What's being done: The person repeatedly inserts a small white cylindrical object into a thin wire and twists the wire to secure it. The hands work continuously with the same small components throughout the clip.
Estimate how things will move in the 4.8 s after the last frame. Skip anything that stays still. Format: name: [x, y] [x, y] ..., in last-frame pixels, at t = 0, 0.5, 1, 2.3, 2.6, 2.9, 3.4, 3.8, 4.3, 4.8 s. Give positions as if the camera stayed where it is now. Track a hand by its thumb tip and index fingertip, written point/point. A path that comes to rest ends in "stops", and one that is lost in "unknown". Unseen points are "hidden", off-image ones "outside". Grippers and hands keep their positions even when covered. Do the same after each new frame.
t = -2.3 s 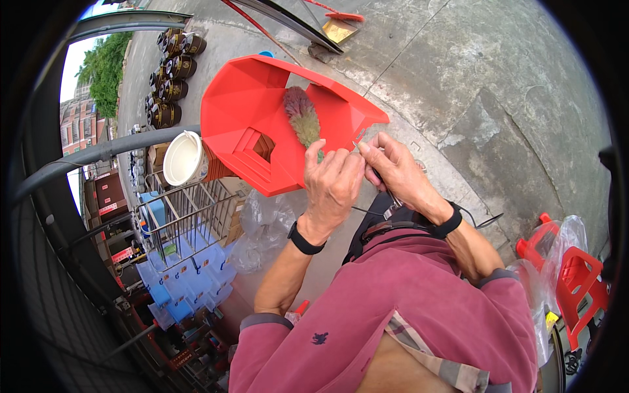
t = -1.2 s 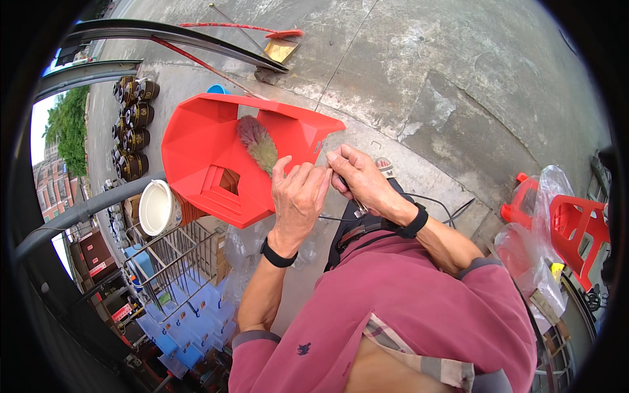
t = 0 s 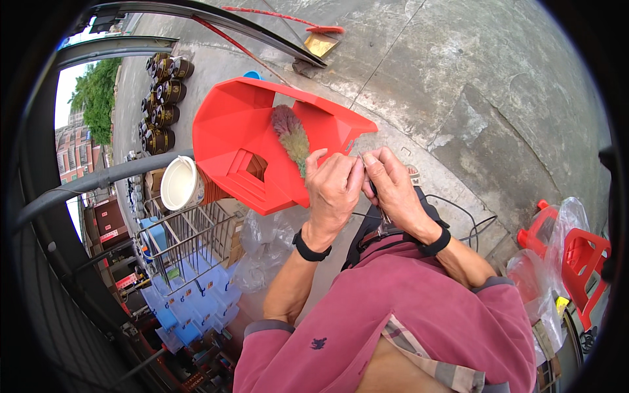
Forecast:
left hand: [359, 164]/[357, 168] [358, 165]/[356, 169] [356, 165]/[355, 168] [347, 178]/[344, 183] [346, 173]/[344, 177] [347, 171]/[345, 174] [349, 170]/[347, 173] [347, 168]/[345, 170] [350, 173]/[347, 175] [350, 174]/[346, 178]
right hand: [369, 155]/[359, 164] [368, 155]/[365, 169] [369, 152]/[355, 161] [349, 161]/[353, 177] [361, 150]/[350, 165] [356, 163]/[347, 172] [364, 144]/[354, 159] [360, 158]/[349, 167] [357, 160]/[357, 170] [356, 164]/[360, 177]

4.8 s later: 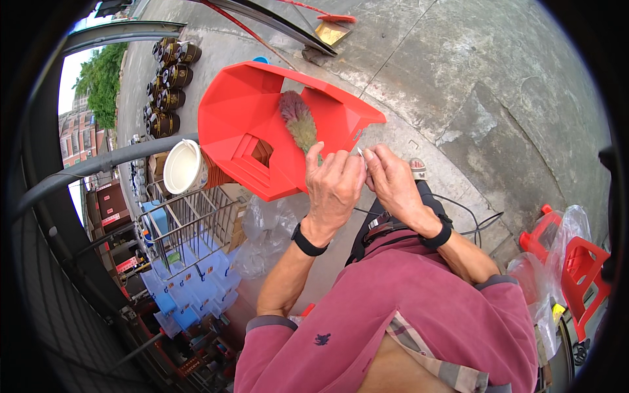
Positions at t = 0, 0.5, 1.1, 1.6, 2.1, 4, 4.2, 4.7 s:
metal nail clipper with file: [371, 179] [377, 173] [369, 175] [370, 183] [375, 174] [373, 181] [384, 172] [372, 185]
right hand: [366, 153]/[369, 166] [368, 143]/[367, 163] [363, 145]/[362, 160] [365, 158]/[366, 174] [371, 143]/[362, 157] [366, 150]/[362, 163] [375, 136]/[366, 151] [366, 155]/[364, 165]

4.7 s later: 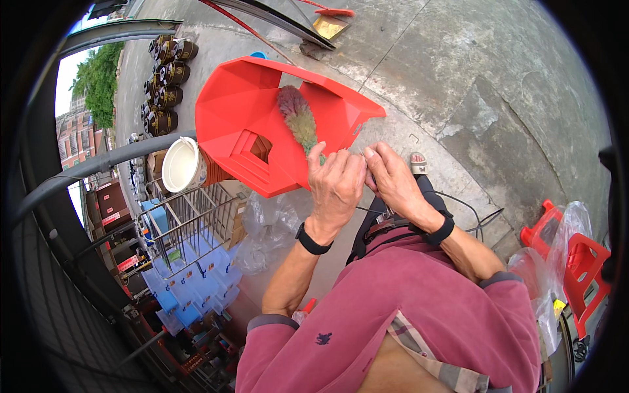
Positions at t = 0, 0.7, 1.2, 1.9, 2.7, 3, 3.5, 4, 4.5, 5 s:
metal nail clipper with file: [374, 182] [381, 183] [372, 173] [369, 166] [384, 158] [375, 161] [376, 180] [374, 181] stops
left hand: [361, 162]/[358, 164] [357, 158]/[355, 161] [359, 162]/[357, 163] [359, 158]/[357, 160] [347, 156]/[343, 157] [337, 160]/[335, 157] [337, 160]/[332, 157] [335, 160]/[331, 159] [337, 157]/[336, 147] [343, 165]/[346, 148]
right hand: [367, 152]/[365, 162] [373, 148]/[365, 163] [367, 152]/[369, 161] [365, 148]/[370, 157] [357, 145]/[349, 141] [344, 171]/[343, 157] [341, 156]/[346, 157] [341, 146]/[339, 155] [352, 137]/[348, 151] [359, 136]/[351, 165]

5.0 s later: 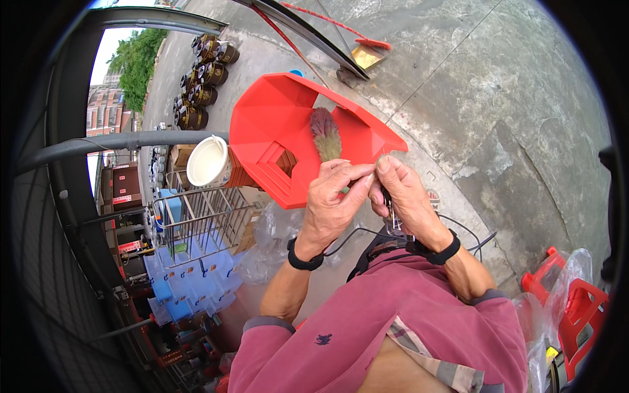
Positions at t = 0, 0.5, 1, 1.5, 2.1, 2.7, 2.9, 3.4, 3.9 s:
metal nail clipper with file: [387, 198] [396, 202] [393, 210] [396, 211] [398, 201] [405, 203] stops
left hand: [366, 181]/[371, 166] [365, 184]/[365, 174] [362, 183]/[362, 172] [362, 182]/[364, 171] [368, 180]/[368, 168] [369, 185]/[374, 177] stops
right hand: [384, 157]/[373, 182] [387, 170]/[375, 182] [385, 181]/[376, 199] [374, 181]/[384, 198] [377, 176]/[389, 186] [381, 183]/[372, 186] [379, 186]/[378, 192] [379, 185]/[380, 191] [382, 185]/[375, 190]

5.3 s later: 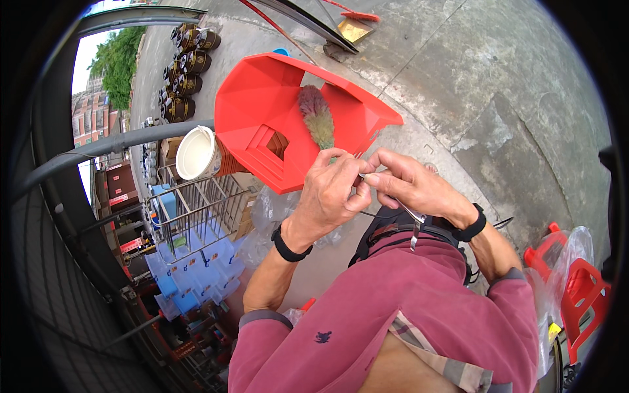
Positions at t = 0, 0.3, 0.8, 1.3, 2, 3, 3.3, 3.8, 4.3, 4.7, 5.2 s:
metal nail clipper with file: [397, 201] [392, 198] [391, 205] [389, 198] [391, 195] [391, 195] [389, 201] [393, 201] [396, 215] [412, 191] [394, 191]
left hand: [361, 180]/[366, 169] [357, 180]/[358, 165] [356, 185]/[362, 172] [359, 185]/[361, 170] [360, 184]/[363, 170] [358, 188]/[363, 171] [356, 191]/[361, 176] [359, 196]/[363, 182] [361, 202]/[367, 190] [363, 189]/[352, 174] [368, 184]/[360, 184]
right hand: [368, 178]/[366, 181] [372, 173]/[365, 181] [366, 179]/[364, 185] [371, 170]/[367, 183] [368, 171]/[366, 181] [366, 170]/[367, 184] [364, 178]/[366, 190] [370, 178]/[370, 194] [361, 196]/[369, 204] [388, 166]/[384, 165] [372, 169]/[374, 180]

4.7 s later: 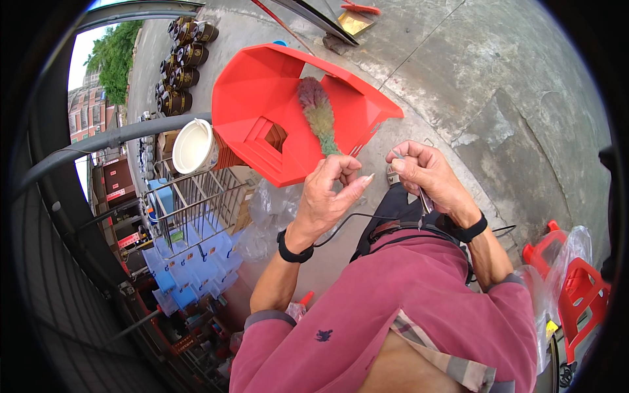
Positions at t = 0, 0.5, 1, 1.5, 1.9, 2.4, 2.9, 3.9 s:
metal nail clipper with file: [418, 187] [401, 186] [400, 183] [398, 182] [395, 179] [399, 185] [396, 192] [399, 191]
left hand: [367, 183]/[356, 167] [372, 178]/[365, 178] [371, 176]/[366, 174] [371, 175]/[367, 173] [366, 172]/[360, 167] [371, 175]/[363, 170] [368, 171]/[367, 155] [368, 160]/[368, 163]
right hand: [394, 160]/[389, 159] [377, 163]/[379, 175] [375, 167]/[378, 175] [373, 163]/[379, 173] [366, 177]/[374, 172] [380, 158]/[377, 171] [385, 151]/[376, 173] [381, 179]/[382, 183]

